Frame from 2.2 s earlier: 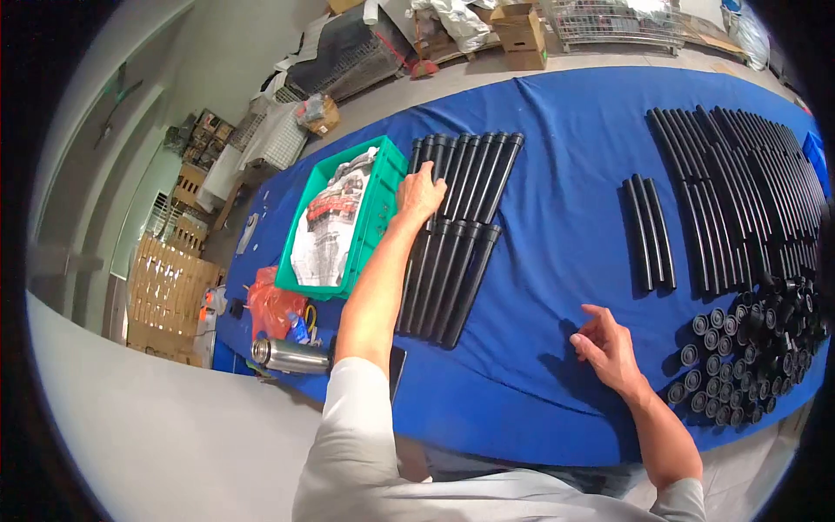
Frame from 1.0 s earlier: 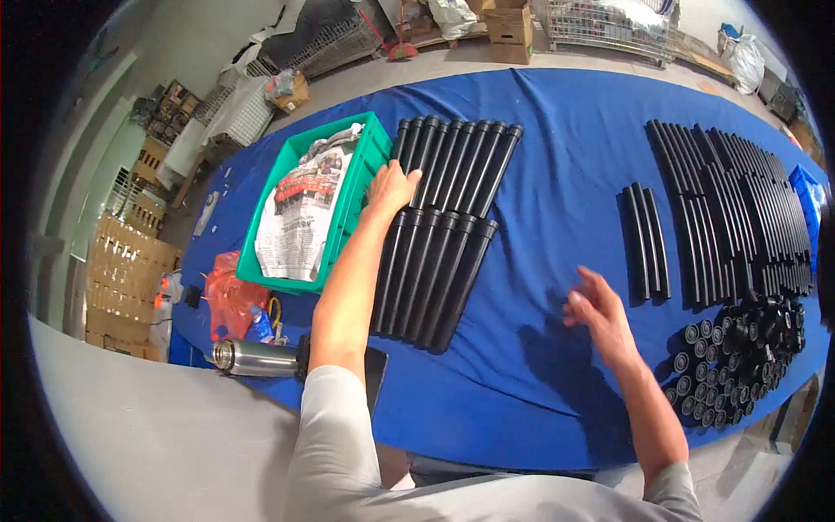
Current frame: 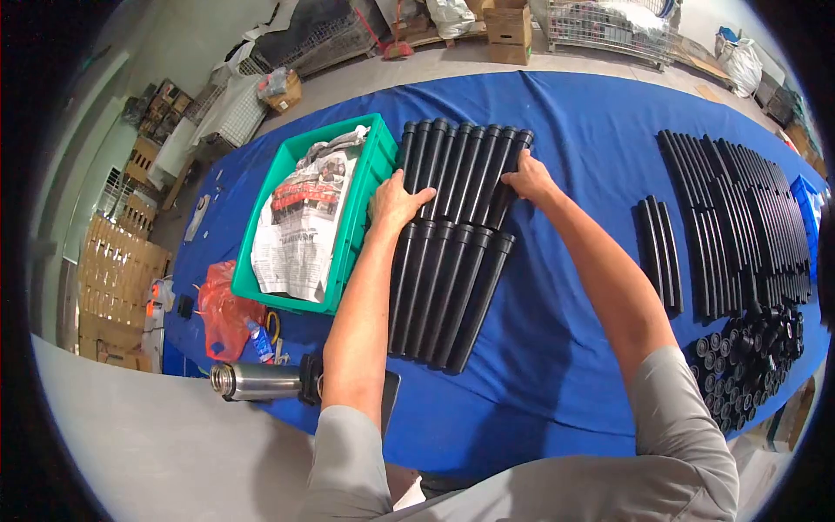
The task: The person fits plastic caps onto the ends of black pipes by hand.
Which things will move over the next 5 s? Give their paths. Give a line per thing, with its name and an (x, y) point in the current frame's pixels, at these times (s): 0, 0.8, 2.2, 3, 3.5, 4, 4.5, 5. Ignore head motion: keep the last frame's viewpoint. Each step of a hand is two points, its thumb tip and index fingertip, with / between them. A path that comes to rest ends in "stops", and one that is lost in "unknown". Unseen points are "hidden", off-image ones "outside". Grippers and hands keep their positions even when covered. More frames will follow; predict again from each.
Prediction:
black plastic pipe: (652, 252) (652, 252) (652, 252) (652, 252) (652, 252) (638, 263) (576, 307) (580, 305)
left hand: (433, 193)/(396, 171) (391, 215)/(375, 200) (407, 278)/(377, 251) (403, 311)/(377, 280) (619, 317)/(630, 287) (652, 274)/(639, 235) (587, 324)/(585, 289) (708, 461)/(713, 455)
right hand: (502, 176)/(524, 156) (533, 218)/(539, 207) (490, 259)/(510, 239) (605, 375)/(608, 354) (596, 398)/(603, 393) (596, 398)/(602, 392) (586, 413)/(592, 403) (598, 412)/(601, 401)

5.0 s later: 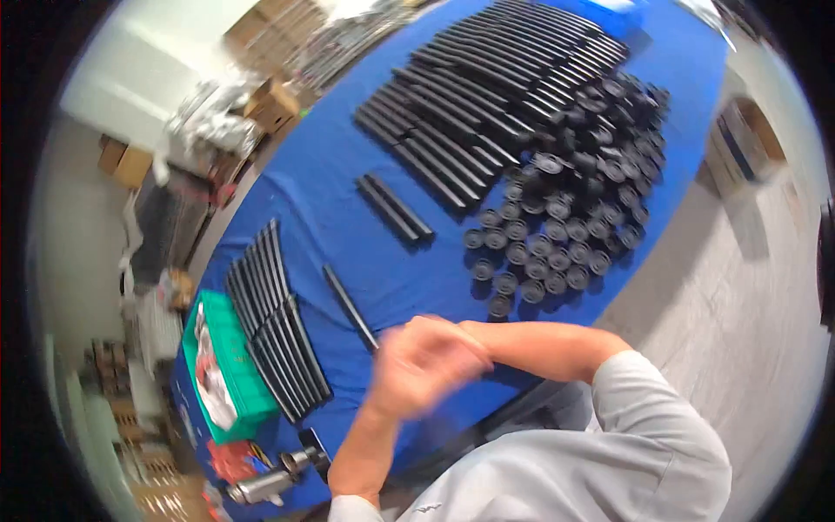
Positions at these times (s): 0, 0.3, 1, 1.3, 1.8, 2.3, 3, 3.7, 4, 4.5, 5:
black plastic pipe: (350, 308) (350, 308) (350, 308) (350, 308) (350, 308) (350, 308) (350, 308) (350, 308) (350, 308) (350, 308) (343, 351)
round black plastic cap: hidden hidden hidden hidden (493, 155) (516, 184) (455, 267) (370, 295) (383, 293) (394, 287) (394, 287)
left hand: (474, 362)/(480, 351) outside (627, 417)/(622, 403) (579, 178)/(605, 152) (503, 161)/(501, 151) (529, 193)/(507, 180) (459, 281)/(446, 268) (374, 298)/(365, 275) (401, 294)/(389, 279) (354, 280)/(331, 275) (328, 336)/(321, 332)
right hand: (397, 372)/(405, 359) (395, 370)/(407, 360) (394, 370)/(404, 356) (404, 366)/(402, 352) (396, 375)/(372, 351) (402, 369)/(386, 358) (395, 366)/(384, 357) (400, 369)/(410, 358) (400, 373)/(410, 359) (396, 371)/(407, 359) (392, 363)/(366, 345)

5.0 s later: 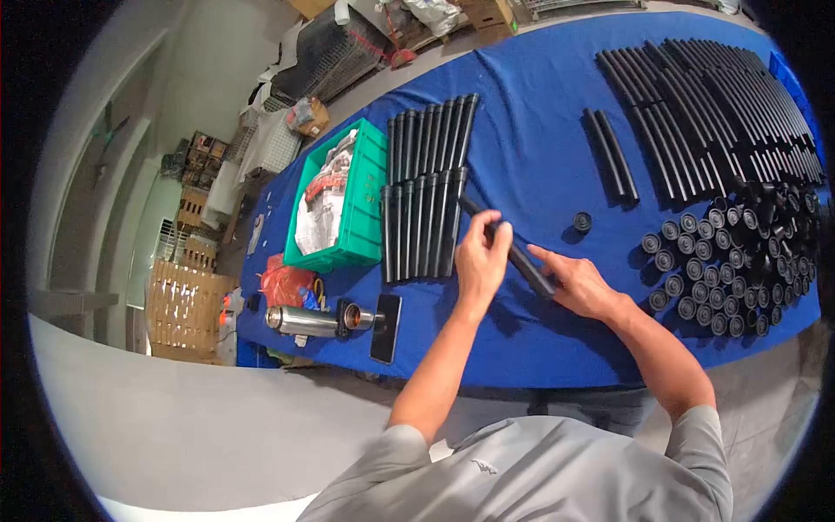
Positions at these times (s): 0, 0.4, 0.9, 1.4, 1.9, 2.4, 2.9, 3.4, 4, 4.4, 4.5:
black plastic pipe: (508, 247) (518, 304) (521, 301) (520, 298) (520, 304) (529, 297) (502, 301) (515, 304) (515, 297) (491, 289) (479, 282)
left hand: (507, 224)/(497, 217) (515, 320)/(494, 295) (508, 316)/(497, 300) (500, 311)/(500, 291) (502, 320)/(501, 308) (512, 324)/(513, 306) (507, 306)/(517, 300) (509, 314)/(500, 295) (537, 350)/(529, 320) (493, 291)/(505, 272) (494, 283)/(500, 268)
right hand: (545, 286)/(535, 255) (536, 321)/(517, 295) (542, 316)/(519, 294) (542, 310)/(520, 290) (547, 314)/(519, 292) (546, 313)/(521, 283) (543, 312)/(522, 291) (551, 311)/(518, 288) (548, 309)/(523, 285) (560, 284)/(542, 255) (568, 265)/(554, 232)

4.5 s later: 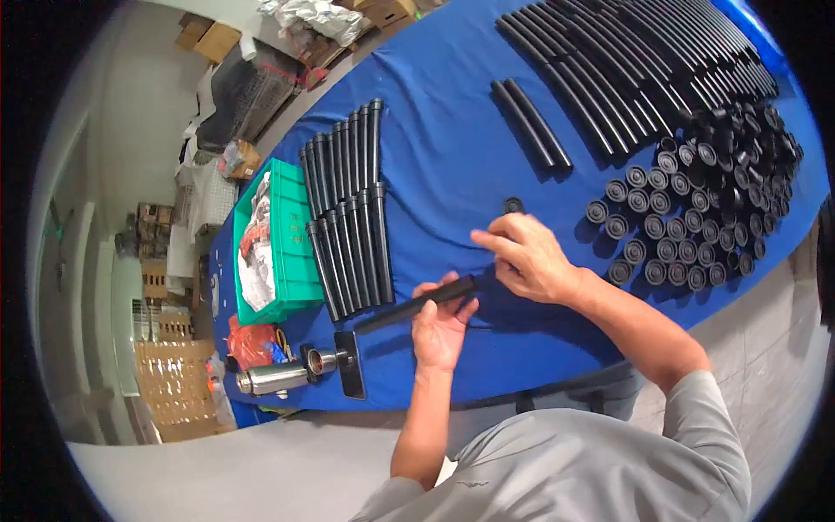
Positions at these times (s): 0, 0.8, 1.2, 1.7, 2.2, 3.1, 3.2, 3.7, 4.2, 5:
black plastic pipe: (415, 305) (406, 249) (414, 247) (415, 247) (412, 249) (435, 250) stops
round black plastic cap: (513, 206) (493, 234) (491, 238) (488, 241) (486, 240) (506, 243) stops
left hand: (429, 304)/(433, 285) (439, 244)/(426, 230) (446, 242)/(432, 230) (452, 242)/(440, 234) (453, 241)/(441, 233) (423, 249)/(420, 236) (423, 253)/(421, 239) (424, 255)/(423, 241) stops
right hand: (504, 263)/(476, 234) (489, 250)/(486, 224) (487, 253)/(482, 228) (484, 255)/(477, 230) (485, 253)/(477, 228) (489, 255)/(491, 231) (488, 262)/(488, 236) stops

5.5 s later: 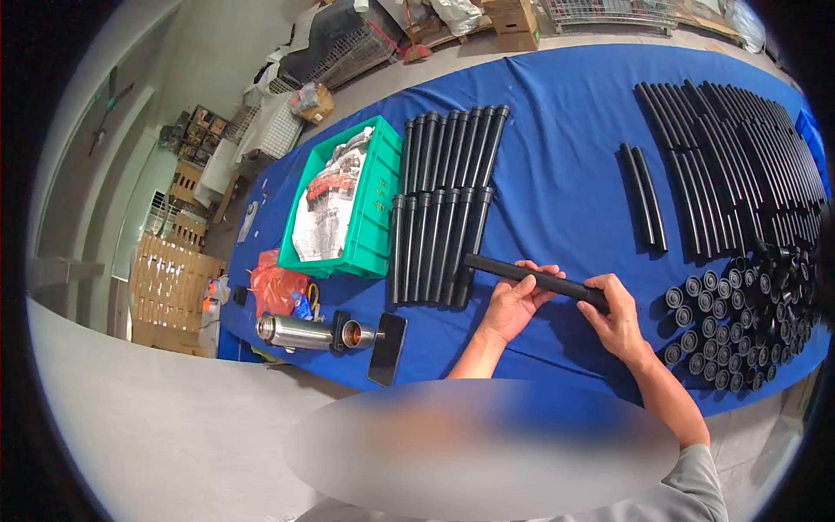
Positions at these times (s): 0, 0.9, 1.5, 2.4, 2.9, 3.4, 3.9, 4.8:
right hand: (582, 305)/(589, 285) (580, 304)/(588, 285) (579, 310)/(587, 288) (584, 322)/(584, 302) (581, 307)/(587, 287) (581, 312)/(588, 289) (582, 309)/(587, 286) (578, 300)/(576, 289)

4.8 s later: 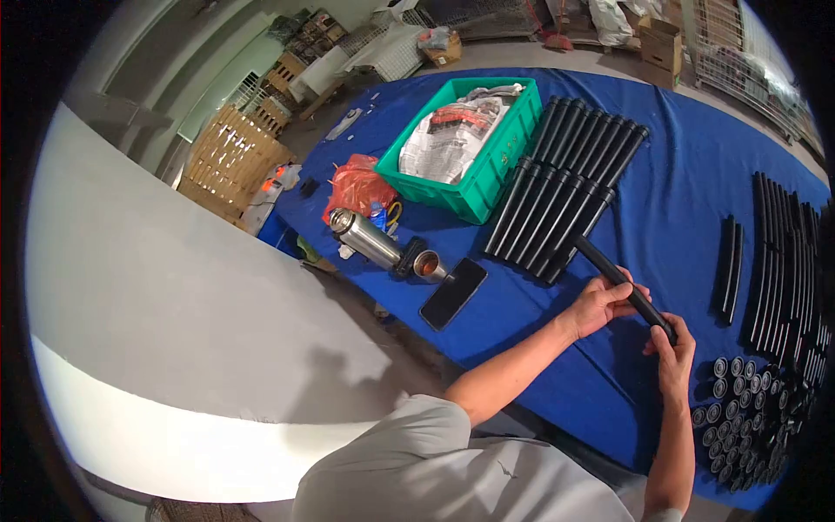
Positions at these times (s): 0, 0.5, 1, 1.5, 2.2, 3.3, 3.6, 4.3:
black plastic pipe: (626, 287) (628, 288) (629, 290) (629, 289) (633, 292) (634, 293) (628, 301) (627, 328)
left hand: (629, 286)/(631, 280) (629, 285)/(632, 278) (628, 285)/(631, 278) (629, 286)/(632, 279) (628, 286)/(632, 278) (627, 287)/(632, 278) (603, 284)/(618, 276) (607, 336)/(613, 315)

